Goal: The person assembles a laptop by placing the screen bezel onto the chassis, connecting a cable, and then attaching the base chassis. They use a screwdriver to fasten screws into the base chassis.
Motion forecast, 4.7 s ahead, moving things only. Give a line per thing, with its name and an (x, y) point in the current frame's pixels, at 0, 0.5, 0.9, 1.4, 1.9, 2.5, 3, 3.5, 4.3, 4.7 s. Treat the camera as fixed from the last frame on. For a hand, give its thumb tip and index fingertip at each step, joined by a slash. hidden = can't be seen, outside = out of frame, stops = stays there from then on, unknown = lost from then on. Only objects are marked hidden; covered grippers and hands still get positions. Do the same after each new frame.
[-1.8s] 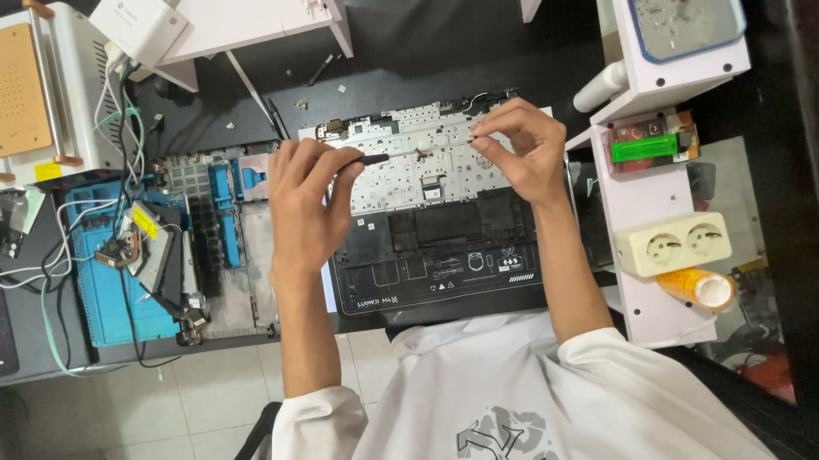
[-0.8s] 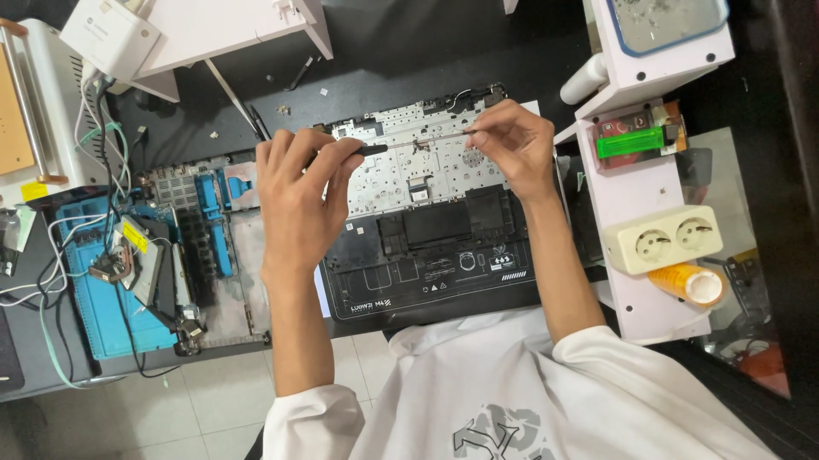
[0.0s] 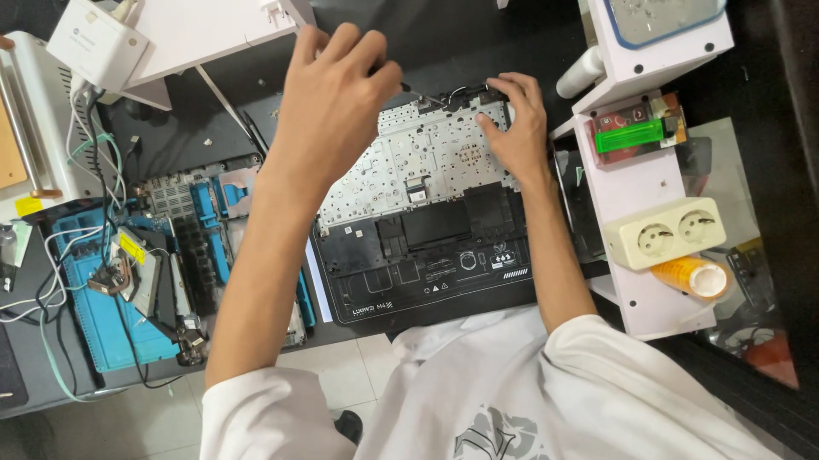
black-handled precision screwdriver: (409, 89) (469, 80) (490, 66) hidden hidden hidden hidden hidden hidden hidden
left hand: (374, 84)/(377, 86) (444, 65)/(447, 61) (457, 59)/(461, 56) (469, 60)/(469, 64) (464, 56)/(464, 51) (485, 59)/(484, 59) (479, 55)/(480, 55) (505, 65)/(503, 63) (486, 53)/(488, 48) (498, 56)/(496, 53)
right hand: (478, 120)/(490, 83) (481, 110)/(489, 84) (479, 112)/(487, 78) (480, 110)/(488, 79) (480, 110)/(488, 81) (477, 109)/(487, 96) (479, 112)/(487, 84) (479, 110)/(487, 99) (479, 109)/(490, 91) (478, 111)/(489, 100)

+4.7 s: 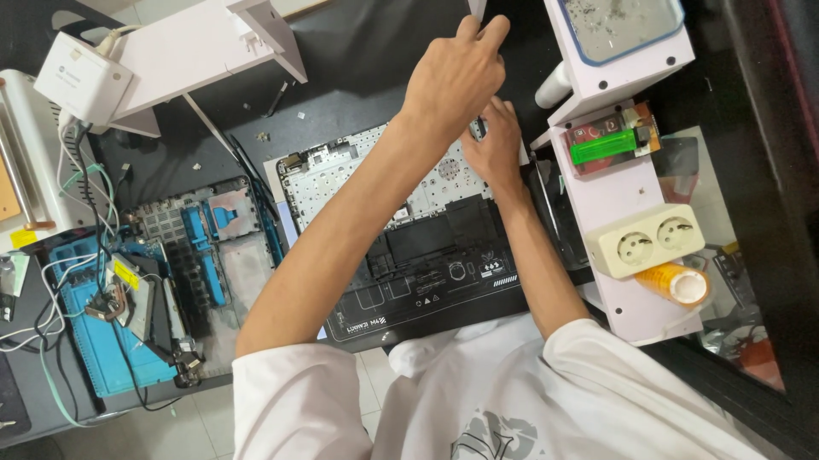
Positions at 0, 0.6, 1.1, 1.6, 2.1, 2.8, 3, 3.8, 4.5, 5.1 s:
black-handled precision screwdriver: hidden hidden hidden (239, 151) (239, 151) (239, 151) (309, 173) (359, 203) (348, 202) (343, 201)
laptop chassis with silver keyboard plate: (417, 198) (417, 198) (417, 198) (386, 201) stops
left hand: (472, 68)/(470, 64) (473, 70)/(474, 69) (477, 74)/(477, 74) (257, 176)/(273, 176) (261, 203)/(285, 210) (263, 200)/(287, 207) (294, 191)/(304, 183) (342, 200)/(347, 210) (332, 195)/(334, 207) (344, 197)/(333, 197)
right hand: (458, 121)/(468, 109) (459, 121)/(468, 110) (459, 121)/(468, 108) (472, 120)/(473, 91) (493, 111)/(485, 84) (486, 116)/(482, 90) (475, 128)/(482, 90) (411, 187)/(405, 171) (405, 185)/(404, 165) (405, 178)/(404, 160)

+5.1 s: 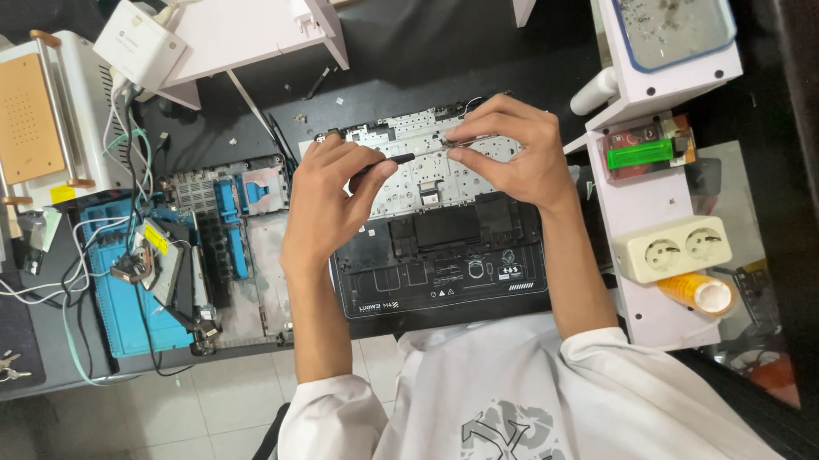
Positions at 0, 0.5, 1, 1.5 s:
black-handled precision screwdriver: (408, 157) (415, 161) (413, 169) (407, 180)
left hand: (394, 166)/(383, 166) (403, 169)/(389, 162) (402, 178)/(386, 166) (394, 183)/(383, 168)
right hand: (451, 156)/(455, 136) (455, 158)/(461, 140) (460, 166)/(464, 148) (455, 179)/(461, 162)

